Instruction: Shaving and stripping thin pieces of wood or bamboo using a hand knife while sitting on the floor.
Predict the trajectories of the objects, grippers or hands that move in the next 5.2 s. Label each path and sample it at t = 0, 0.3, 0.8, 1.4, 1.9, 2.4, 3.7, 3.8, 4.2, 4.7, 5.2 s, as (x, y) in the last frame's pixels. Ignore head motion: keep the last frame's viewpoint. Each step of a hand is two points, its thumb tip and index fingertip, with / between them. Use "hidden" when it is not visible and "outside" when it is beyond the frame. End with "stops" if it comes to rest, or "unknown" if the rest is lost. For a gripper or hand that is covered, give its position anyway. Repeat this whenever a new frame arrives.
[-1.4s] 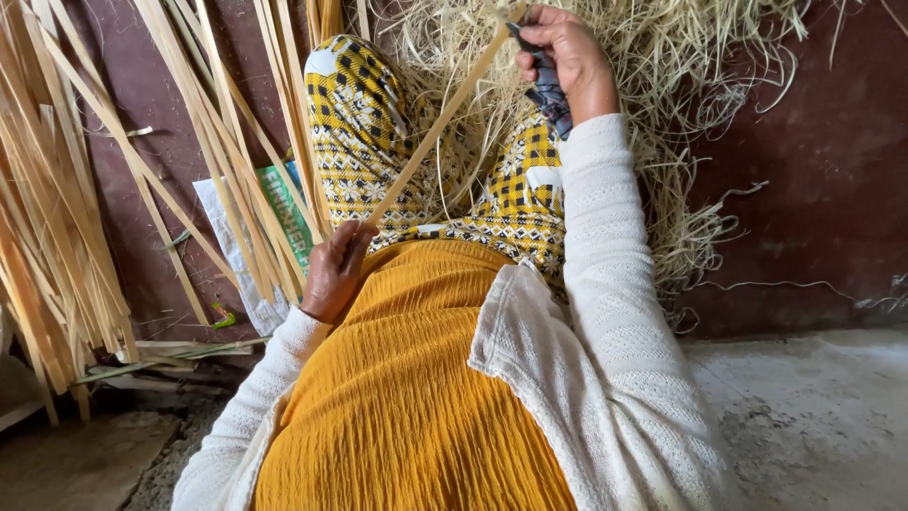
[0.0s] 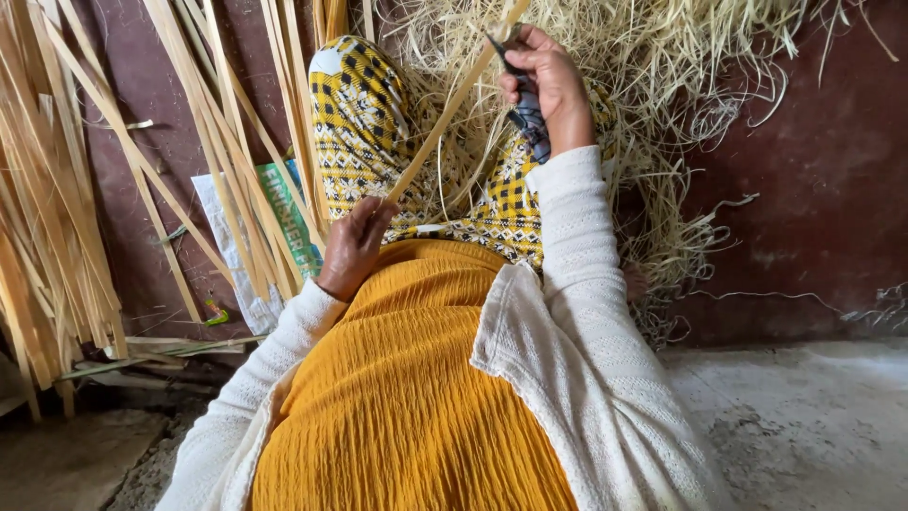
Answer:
knife with cloth-wrapped handle: (525, 97) (528, 88) (570, 108) (475, 185) (482, 178) (491, 169) (558, 117) (566, 114) (562, 129) (499, 147) (482, 180)
thin bamboo strip: (447, 116) (445, 117) (401, 135) (459, 122) (460, 127) (456, 133) (446, 157) (446, 158) (398, 169) (444, 142) (363, 126)
left hand: (392, 215)/(396, 210) (381, 227)/(387, 224) (371, 191)/(398, 204) (421, 158)/(424, 180) (416, 168)/(437, 183) (409, 178)/(431, 193) (362, 235)/(384, 247) (360, 238)/(381, 249) (362, 228)/(383, 240) (412, 193)/(425, 178) (358, 169)/(360, 163)
right hand: (508, 51)/(507, 34) (513, 43)/(513, 28) (555, 43)/(540, 22) (447, 159)/(443, 146) (455, 157)/(436, 138) (468, 145)/(453, 128) (544, 78)/(536, 59) (553, 71)/(551, 56) (555, 71)/(551, 52) (483, 106)/(469, 80) (451, 156)/(430, 135)

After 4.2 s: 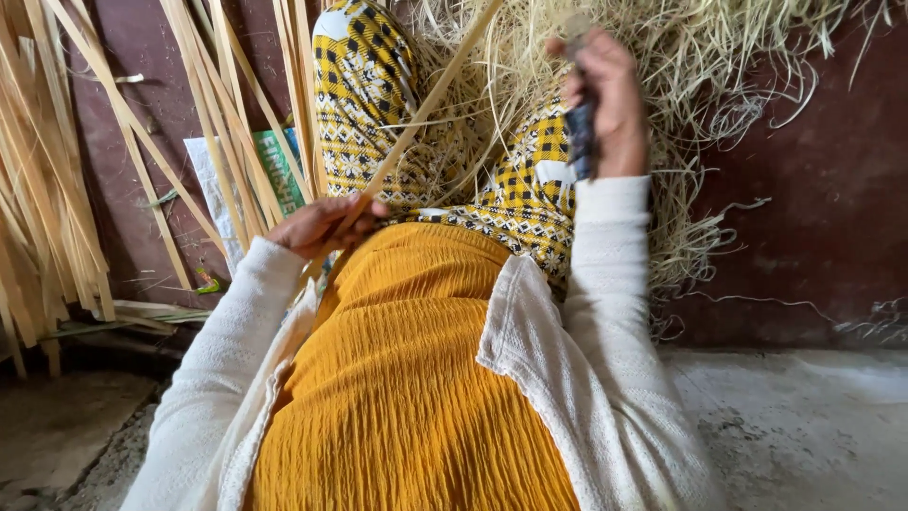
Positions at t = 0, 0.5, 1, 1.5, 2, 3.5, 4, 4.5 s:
knife with cloth-wrapped handle: (580, 114) (512, 126) (490, 159) (506, 138) (499, 132) (498, 125) (490, 153) (479, 172)
thin bamboo strip: (404, 139) (456, 114) (370, 87) (221, 122) hidden hidden hidden hidden
thin bamboo strip: hidden hidden hidden hidden hidden (283, 43) (403, 52) (462, 69)
left hand: (361, 198)/(382, 213) (416, 165)/(431, 151) (361, 135)/(364, 128) (259, 175)/(224, 157) (285, 88)/(298, 93) (287, 65)/(278, 41) (382, 99)/(394, 86) (431, 127)/(441, 113)
right hand: (581, 50)/(580, 29) (501, 80)/(489, 50) (460, 131)/(440, 105) (487, 95)/(488, 83) (478, 95)/(470, 72) (484, 87)/(471, 55) (473, 109)/(459, 67) (465, 128)/(455, 85)

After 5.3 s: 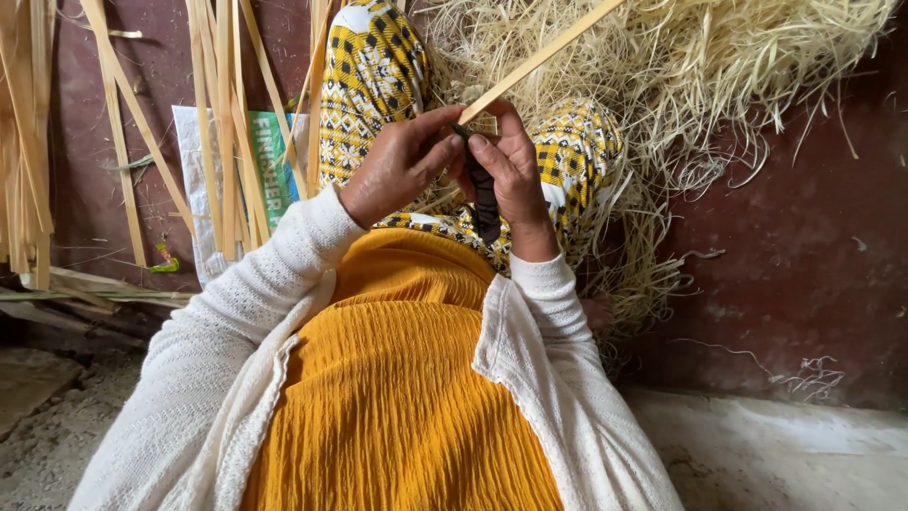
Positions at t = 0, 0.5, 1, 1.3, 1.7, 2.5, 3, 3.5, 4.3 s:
knife with cloth-wrapped handle: (480, 182) (479, 179) (474, 172) (523, 154) (468, 177) (532, 154) (553, 136) (571, 153) (478, 176)
thin bamboo strip: (490, 97) (489, 99) (492, 94) (486, 115) (477, 100) (448, 137) (422, 150) (419, 105) (460, 99)
left hand: (454, 139)/(467, 111) (466, 140)/(467, 123) (461, 134)/(451, 113) (434, 153)/(435, 141) (438, 134)/(448, 118) (394, 174)/(399, 161) (375, 185)/(380, 172) (389, 147)/(405, 157) (452, 138)/(462, 134)
right hand: (480, 135)/(479, 100) (482, 135)/(477, 107) (480, 128)/(462, 113) (535, 112)/(533, 90) (459, 138)/(458, 111) (542, 111)/(546, 75) (569, 87)/(574, 58) (571, 92)/(566, 51) (458, 132)/(467, 80)

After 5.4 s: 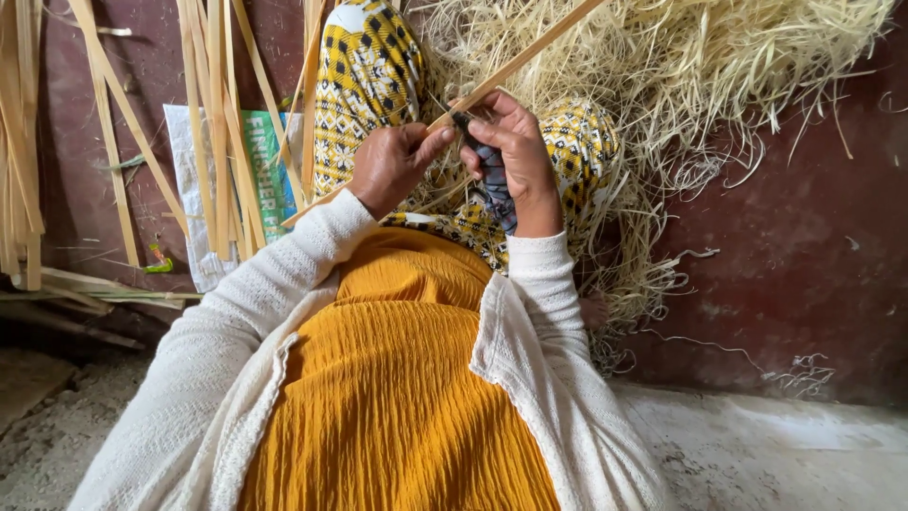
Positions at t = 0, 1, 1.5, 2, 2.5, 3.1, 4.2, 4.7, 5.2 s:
knife with cloth-wrapped handle: (485, 163) (568, 119) (537, 154) (478, 179) (484, 172) (485, 170) (538, 143) (643, 137) (490, 164)
thin bamboo strip: (457, 111) (418, 167) (437, 108) (462, 105) (467, 106) (466, 108) (409, 164) (378, 162) (447, 93)
left hand: (448, 135)/(424, 169) (400, 190)/(394, 217) (421, 135)/(422, 154) (450, 134)/(455, 140) (457, 137)/(451, 144) (461, 125)/(428, 162) (398, 180)/(378, 212) (356, 185)/(348, 215) (442, 126)/(446, 123)
right hand: (471, 125)/(466, 103) (575, 71)/(575, 63) (528, 101)/(532, 57) (461, 133)/(460, 85) (467, 131)/(464, 93) (467, 128)/(464, 111) (533, 98)/(531, 85) (676, 86)/(684, 65) (475, 126)/(473, 76)

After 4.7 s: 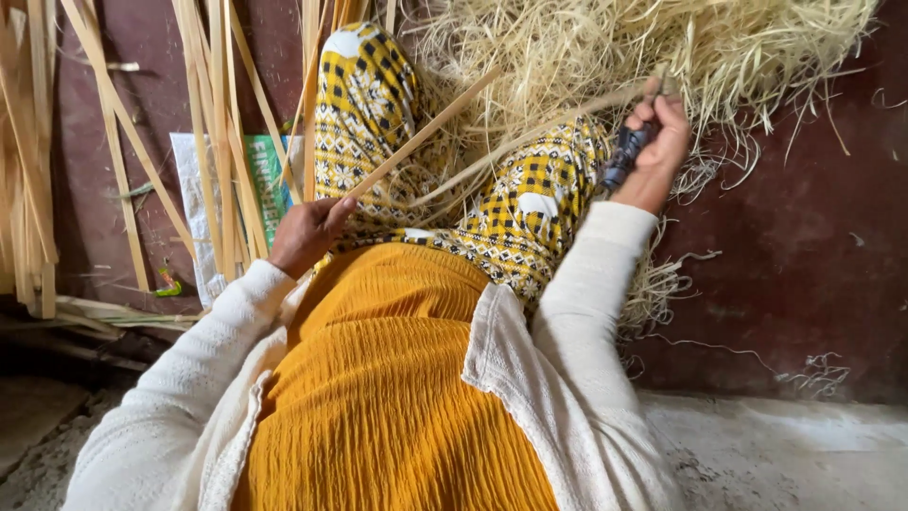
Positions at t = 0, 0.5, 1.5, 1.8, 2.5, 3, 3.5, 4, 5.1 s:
knife with cloth-wrapped handle: (631, 139) (480, 174) (471, 180) (474, 178) (511, 157) (517, 151) (553, 135) (460, 170) (537, 151)
thin bamboo strip: (372, 179) (434, 109) (439, 120) (443, 115) (441, 141) (424, 161) (400, 152) (434, 123) (400, 191)
left hand: (351, 203)/(345, 232) (431, 141)/(436, 138) (448, 143)/(434, 158) (452, 136)/(435, 157) (437, 163)/(430, 186) (415, 184)/(407, 208) (392, 177)/(383, 195) (425, 145)/(422, 154) (399, 209)/(390, 220)
right hand: (660, 87)/(666, 66) (463, 139)/(458, 91) (454, 138)/(451, 119) (456, 133)/(455, 121) (503, 114)/(501, 98) (509, 106)/(508, 93) (556, 80)/(561, 46) (441, 138)/(438, 124) (533, 104)/(535, 97)

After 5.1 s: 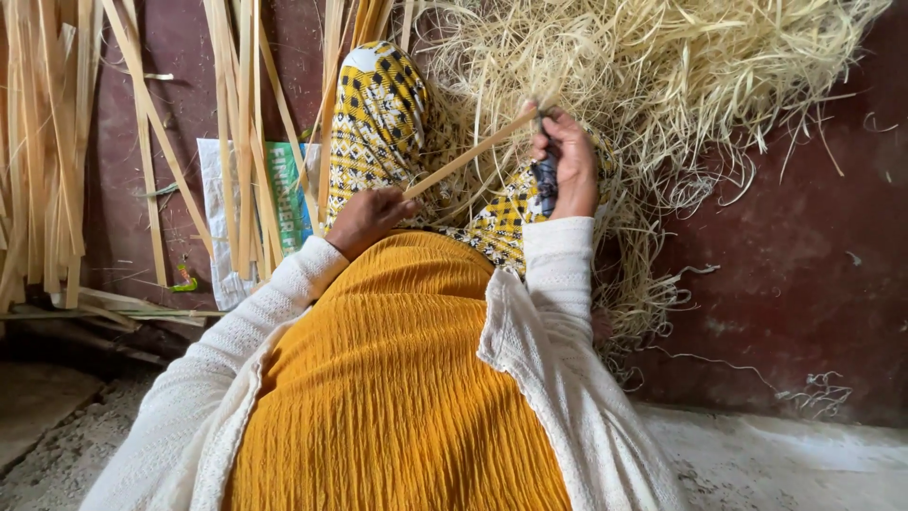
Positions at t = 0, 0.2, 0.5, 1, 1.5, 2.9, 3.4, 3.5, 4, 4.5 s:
knife with cloth-wrapped handle: (545, 159) (576, 152) (529, 165) (483, 176) (487, 178) (481, 174) (515, 154) (528, 151) (633, 143) (497, 179)
thin bamboo strip: (414, 192) (397, 191) (434, 128) (462, 112) (462, 115) (454, 117) (464, 127) (448, 145) (386, 183) (470, 115)
left hand: (413, 207)/(403, 218) (393, 215)/(387, 202) (416, 149)/(420, 158) (463, 151)/(463, 146) (473, 138)/(464, 151) (464, 135)/(445, 162) (453, 148)/(431, 183) (439, 160)/(437, 185) (369, 201)/(362, 225) (464, 149)/(455, 157)
right hand: (541, 115)/(543, 109) (588, 111)/(596, 113) (525, 118)/(521, 105) (473, 137)/(472, 112) (470, 134)/(474, 104) (467, 133)/(466, 117) (507, 107)/(502, 95) (524, 106)/(525, 97) (655, 94)/(657, 77) (483, 134)/(478, 111)

